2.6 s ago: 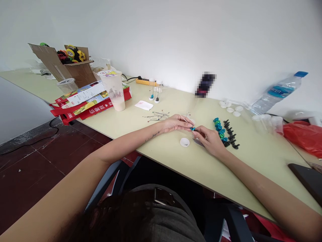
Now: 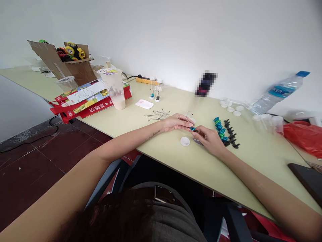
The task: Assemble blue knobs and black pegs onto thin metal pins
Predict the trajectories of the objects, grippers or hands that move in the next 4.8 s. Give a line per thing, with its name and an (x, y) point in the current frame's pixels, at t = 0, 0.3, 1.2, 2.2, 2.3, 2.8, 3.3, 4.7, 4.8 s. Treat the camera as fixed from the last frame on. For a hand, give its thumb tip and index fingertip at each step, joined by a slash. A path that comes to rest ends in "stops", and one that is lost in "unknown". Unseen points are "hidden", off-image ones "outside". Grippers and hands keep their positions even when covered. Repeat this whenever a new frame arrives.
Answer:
right hand: (192, 133)/(195, 136) (193, 133)/(195, 136) (193, 132)/(195, 132) (198, 129)/(194, 129) (197, 129)/(194, 128) (197, 129)/(195, 127) (198, 129)/(196, 134) (196, 131)/(197, 133) (197, 130)/(197, 136)

